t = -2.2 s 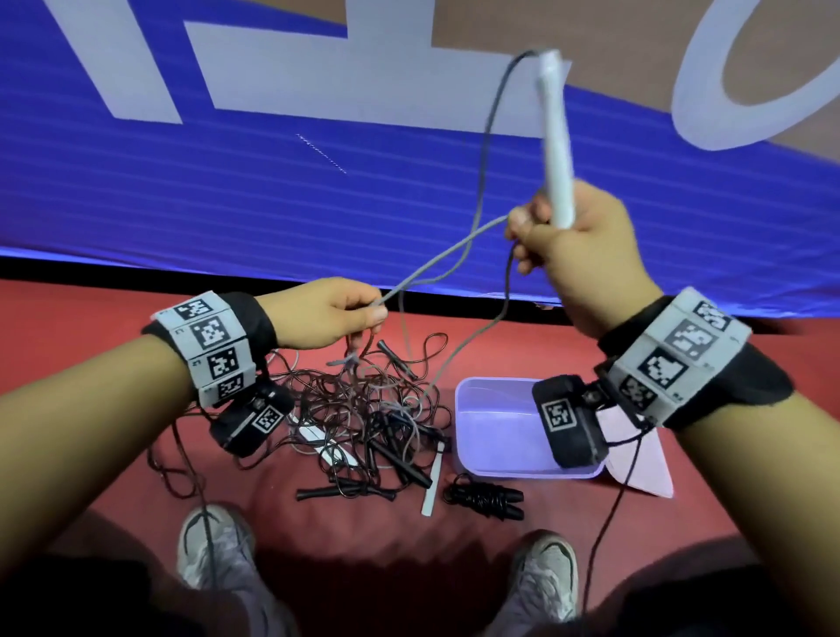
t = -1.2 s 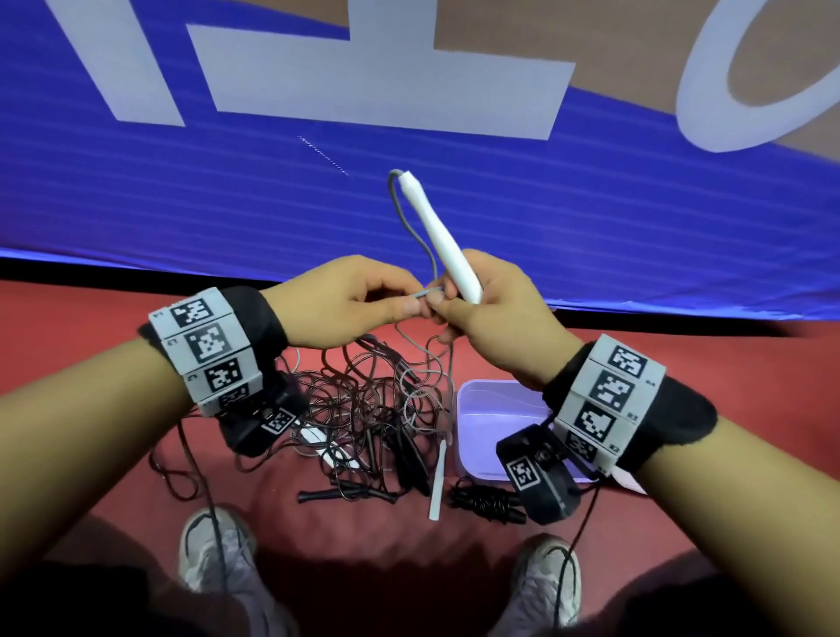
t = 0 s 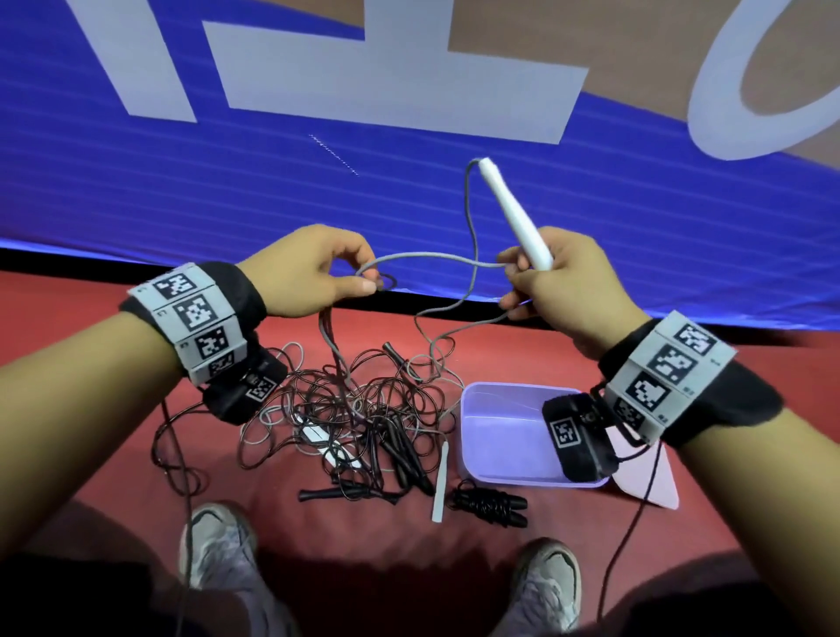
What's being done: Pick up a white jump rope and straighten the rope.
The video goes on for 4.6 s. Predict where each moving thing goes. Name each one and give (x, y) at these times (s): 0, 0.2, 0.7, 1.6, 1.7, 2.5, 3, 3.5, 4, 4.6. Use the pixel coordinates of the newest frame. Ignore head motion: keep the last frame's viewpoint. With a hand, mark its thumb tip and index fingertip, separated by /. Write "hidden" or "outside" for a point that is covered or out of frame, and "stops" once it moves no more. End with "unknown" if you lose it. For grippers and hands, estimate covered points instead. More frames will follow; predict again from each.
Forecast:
white jump rope with grey cord: (518, 221) (475, 228) (493, 204) (459, 222) (503, 181) (442, 229) (613, 117) (514, 190) (505, 161) (492, 200)
left hand: (374, 284)/(372, 283) (389, 268)/(403, 274) (411, 289)/(409, 299) (418, 275)/(395, 282) (411, 297)/(382, 302) (418, 264)/(407, 279) (360, 300)/(340, 307) (385, 239)/(389, 257) (392, 283)/(386, 303) (388, 253)/(402, 267)
right hand: (513, 271)/(522, 269) (455, 285)/(479, 282) (471, 266)/(495, 267) (441, 278)/(465, 281) (471, 246)/(497, 249) (428, 289)/(444, 284) (542, 181)/(575, 177) (519, 245)/(514, 243) (476, 227)/(501, 227) (486, 257)/(497, 251)

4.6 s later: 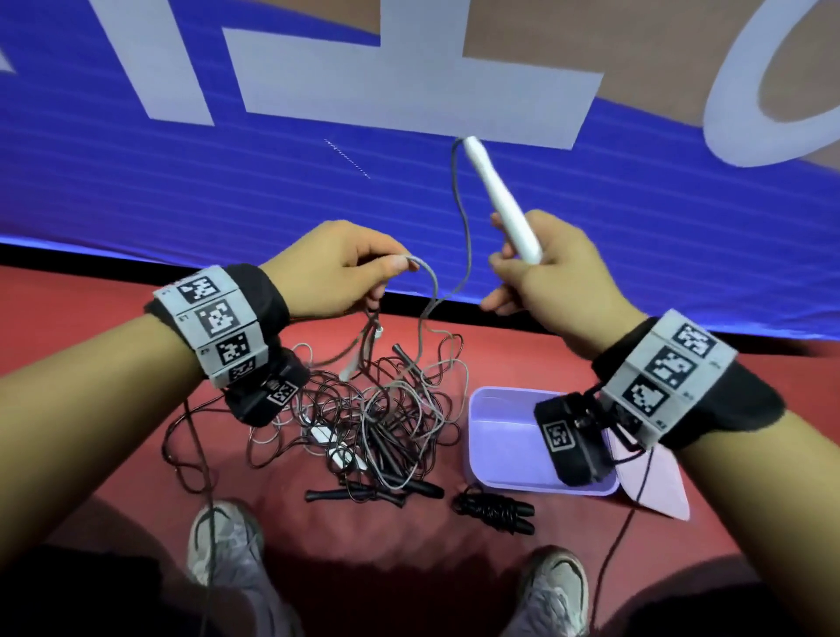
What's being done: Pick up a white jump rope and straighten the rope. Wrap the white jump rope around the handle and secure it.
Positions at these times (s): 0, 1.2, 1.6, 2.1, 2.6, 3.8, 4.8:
white jump rope with grey cord: (505, 205) (487, 220) (426, 283) (432, 239) (435, 149) (454, 188) (378, 140)
left hand: (400, 257)/(414, 271) (390, 238)/(402, 239) (423, 242)/(431, 241) (437, 214)/(459, 252) (411, 176)/(439, 183) (440, 219)/(448, 235) (371, 160)/(386, 188)
right hand: (498, 262)/(509, 256) (475, 238)/(492, 275) (420, 288)/(417, 317) (423, 246)/(403, 265) (416, 168)/(399, 175) (445, 180)/(439, 195) (471, 188)/(450, 162)

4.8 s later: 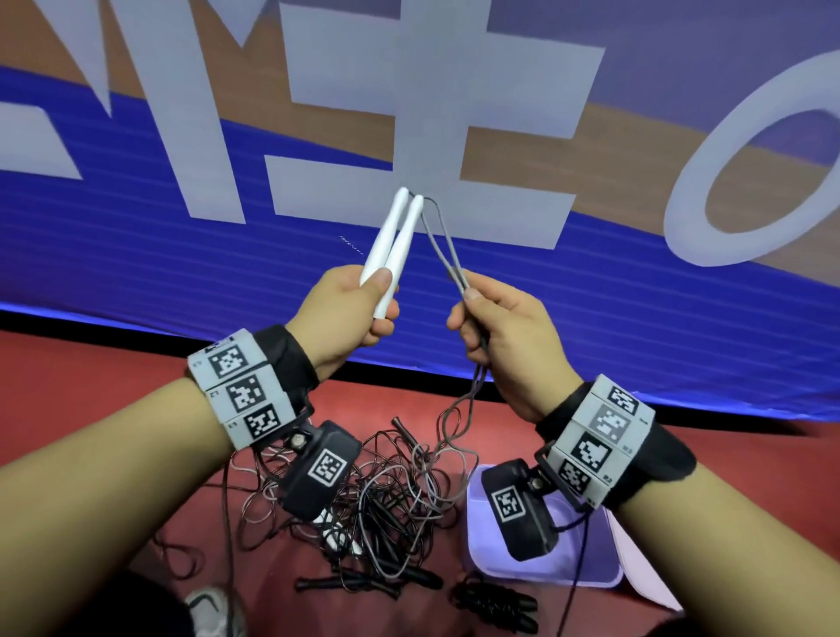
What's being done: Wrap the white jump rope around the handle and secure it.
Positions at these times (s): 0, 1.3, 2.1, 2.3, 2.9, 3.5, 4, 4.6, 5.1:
white jump rope with grey cord: (391, 255) (432, 286) (468, 348) (463, 388) (444, 373) (421, 311) (450, 334) (423, 446) (419, 330)
left hand: (384, 269)/(396, 291) (418, 293)/(417, 326) (442, 343)/(439, 354) (441, 383)/(428, 388) (436, 372)/(421, 366) (406, 306)/(404, 314) (432, 326)/(428, 336) (416, 449)/(407, 434) (413, 329)/(398, 320)
right hand: (468, 294)/(450, 272) (422, 343)/(421, 337) (437, 386)/(436, 371) (461, 385)/(448, 376) (434, 324)/(436, 343) (432, 349)/(420, 338) (417, 378)/(418, 400) (422, 402)/(471, 400) (434, 368)/(424, 376)

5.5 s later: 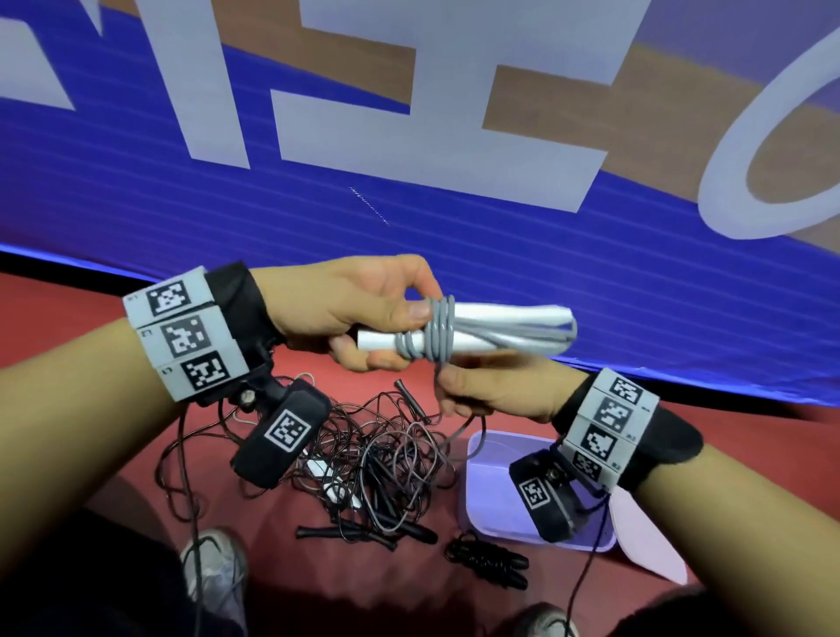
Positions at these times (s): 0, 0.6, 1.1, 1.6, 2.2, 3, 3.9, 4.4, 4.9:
white jump rope with grey cord: (459, 330) (433, 360) (452, 256) (466, 344) (433, 363) (469, 317) (445, 294) (448, 266) (443, 395)
left hand: (442, 314)/(432, 310) (425, 371)/(410, 350) (428, 252)/(414, 255) (429, 325)/(417, 326) (421, 363)/(404, 350) (429, 291)/(416, 292) (418, 289)/(402, 284) (405, 247)/(381, 259) (429, 383)/(410, 373)
right hand: (411, 382)/(429, 407) (454, 339)/(438, 340) (456, 297)/(446, 298) (449, 387)/(458, 400) (465, 350)/(470, 376) (457, 361)/(458, 385) (482, 306)/(474, 300) (477, 318)/(471, 319) (465, 377)/(482, 377)

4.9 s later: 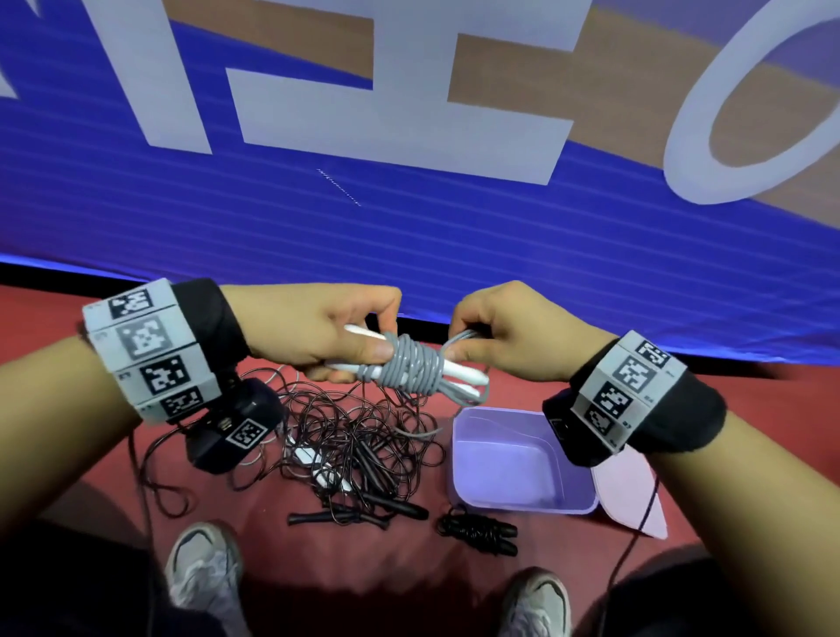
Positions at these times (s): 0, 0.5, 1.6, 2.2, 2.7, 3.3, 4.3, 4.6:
white jump rope with grey cord: (417, 366) (413, 262) (411, 350) (405, 223) (422, 316) (421, 273) (432, 352) (431, 359)
left hand: (400, 354)/(383, 346) (384, 258)/(371, 256) (398, 339)/(378, 334) (365, 212)/(346, 218) (384, 281)/(367, 285) (393, 279)/(381, 270) (414, 329)/(389, 319) (417, 347)/(399, 341)
right hand: (440, 348)/(456, 348) (459, 277)/(446, 260) (454, 328)/(463, 330) (459, 268)/(457, 271) (444, 334)/(461, 342) (463, 276)/(456, 271) (443, 344)/(436, 339) (448, 333)/(452, 333)

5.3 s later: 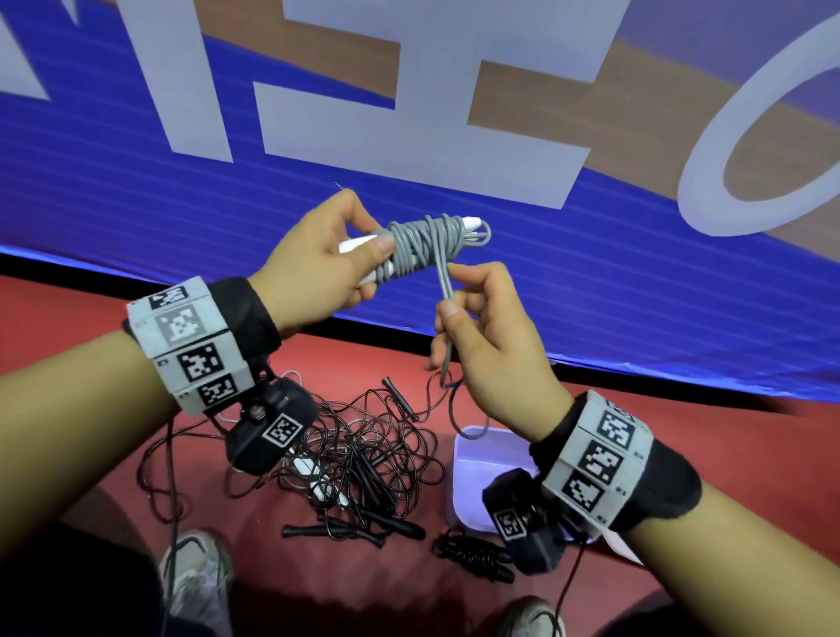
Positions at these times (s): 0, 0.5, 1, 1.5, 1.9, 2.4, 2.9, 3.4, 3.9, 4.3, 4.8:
white jump rope with grey cord: (420, 246) (450, 324) (427, 380) (425, 270) (445, 262) (454, 273) (445, 270) (453, 265) (426, 304) (418, 296) (432, 280)
left hand: (390, 236)/(373, 239) (416, 292)/(391, 295) (412, 366)/(400, 359) (401, 255)/(381, 261) (407, 242)/(383, 257) (411, 256)/(418, 290) (408, 284)/(407, 291) (408, 280)/(429, 295) (447, 298)/(437, 293) (428, 303)/(411, 283) (420, 318)/(432, 259)
right hand: (445, 302)/(443, 276) (446, 335)/(423, 348) (443, 349)/(437, 350) (437, 315)/(444, 297) (425, 310)/(417, 321) (442, 294)/(445, 295) (451, 299)/(447, 308) (465, 271)/(458, 297) (425, 315)/(420, 318) (423, 318)/(441, 281) (455, 287)/(462, 291)

